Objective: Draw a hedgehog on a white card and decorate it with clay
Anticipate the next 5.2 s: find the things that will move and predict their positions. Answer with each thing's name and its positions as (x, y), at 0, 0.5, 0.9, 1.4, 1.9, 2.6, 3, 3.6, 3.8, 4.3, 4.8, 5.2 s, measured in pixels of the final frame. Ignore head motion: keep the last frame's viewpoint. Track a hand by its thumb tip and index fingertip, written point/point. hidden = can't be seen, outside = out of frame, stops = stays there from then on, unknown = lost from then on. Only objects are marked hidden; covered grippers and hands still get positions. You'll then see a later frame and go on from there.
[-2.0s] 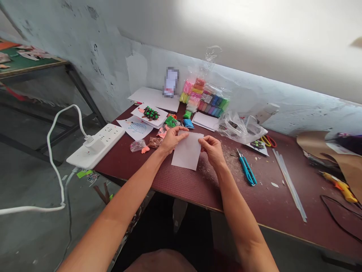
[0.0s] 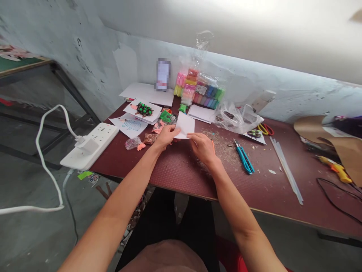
white card: (185, 125) (189, 142) (195, 146) (192, 140) (196, 144) stops
orange marker: (213, 145) (213, 145) (213, 145) (213, 149) (213, 152) (215, 146) (210, 143) (201, 146) stops
left hand: (185, 129)/(182, 131) (185, 139)/(187, 136) (173, 143)/(183, 139) (179, 134)/(184, 133) (188, 146)/(189, 137) (188, 147)/(189, 137) (188, 146)/(191, 139) (183, 141)/(187, 137) (183, 141)/(187, 136) (184, 141)/(187, 136) (184, 141)/(185, 140) (184, 141)/(186, 140)
right hand: (188, 140)/(183, 141) (202, 134)/(202, 135) (211, 141)/(210, 136) (206, 144)/(203, 143) (212, 143)/(216, 151) (211, 138)/(209, 137) (205, 139)/(204, 136) (197, 147)/(196, 144) (198, 146)/(196, 144) (200, 146)/(196, 145) (200, 147)/(195, 144) (201, 147)/(195, 141)

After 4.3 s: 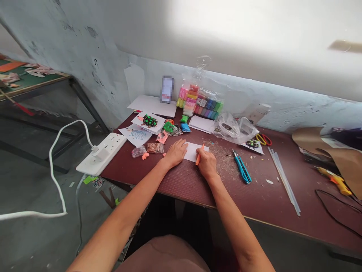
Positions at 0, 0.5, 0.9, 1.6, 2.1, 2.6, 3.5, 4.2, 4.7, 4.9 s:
bag of brown clay: (155, 148) (155, 148) (155, 148) (155, 148) (155, 148) hidden hidden hidden (177, 144) (173, 144)
small clear plastic bag: (139, 151) (139, 151) (139, 151) (139, 151) (139, 151) (137, 153) (158, 140) (163, 137) (166, 135) (167, 135)
bag of pink clay: (162, 137) (162, 137) (162, 137) (162, 137) (162, 137) (162, 137) (175, 130) (178, 132) (181, 131) (181, 131)
tiny pink clay piece: (165, 155) (165, 155) (165, 155) (165, 155) (165, 155) (165, 155) hidden (171, 153) (181, 151) (181, 151)
left hand: (185, 150)/(187, 145) (184, 149)/(186, 149) (184, 149)/(186, 149) (188, 153)/(189, 146) (187, 151)/(188, 144) (161, 151)/(160, 143) (178, 141)/(177, 133) (170, 144)/(169, 137) (174, 139)/(175, 133) (156, 142)/(155, 140)
right hand: (199, 155)/(195, 154) (200, 156)/(194, 153) (200, 156)/(195, 150) stops

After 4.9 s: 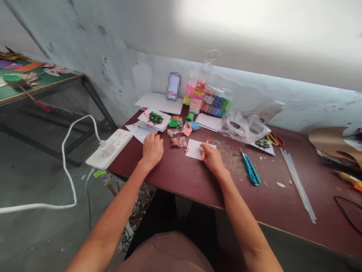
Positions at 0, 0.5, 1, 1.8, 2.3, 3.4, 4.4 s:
bag of brown clay: (178, 142) (178, 142) (178, 142) (171, 137) (167, 133) stops
bag of pink clay: (187, 129) (187, 129) (187, 129) (187, 129) (187, 129) (179, 123) (180, 126)
left hand: (161, 139)/(161, 137) (167, 144)/(157, 138) (158, 141)/(153, 136) (182, 144)/(180, 136) (183, 147)/(185, 140) (181, 138)/(185, 136) (193, 159)/(194, 146)

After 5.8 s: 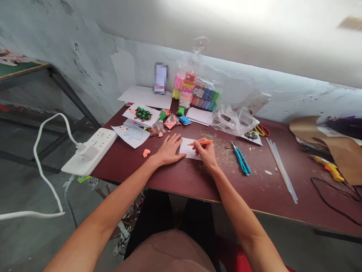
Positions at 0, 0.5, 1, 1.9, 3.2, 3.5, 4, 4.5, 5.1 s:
right hand: (193, 140)/(195, 144) (190, 140)/(193, 145) (190, 139)/(190, 145) (188, 140)/(187, 146) (187, 144)/(185, 147) stops

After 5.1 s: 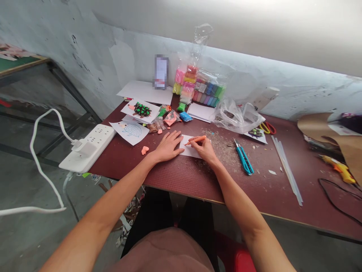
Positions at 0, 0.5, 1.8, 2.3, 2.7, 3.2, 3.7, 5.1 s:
orange marker: (197, 140) (199, 140) (201, 140) (201, 140) (202, 140) (203, 140) (205, 140) (217, 144)
right hand: (189, 141)/(186, 145) (191, 140)/(190, 143) (195, 140)/(193, 143) (196, 139)/(193, 141) (196, 139)/(194, 140) (196, 139)/(195, 140) (200, 139)/(198, 141) (211, 143)/(208, 146)

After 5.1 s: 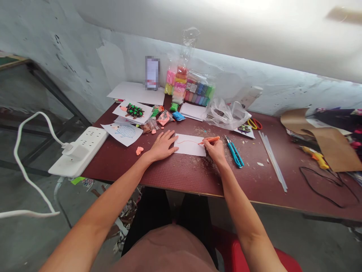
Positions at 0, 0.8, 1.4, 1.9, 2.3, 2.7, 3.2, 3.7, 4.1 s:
orange marker: (210, 141) (212, 143) (212, 142) (205, 142) (191, 143) stops
right hand: (203, 140)/(201, 144) (206, 143)/(204, 147) (206, 142)/(203, 145) (198, 141)/(196, 144) (182, 142)/(180, 145) stops

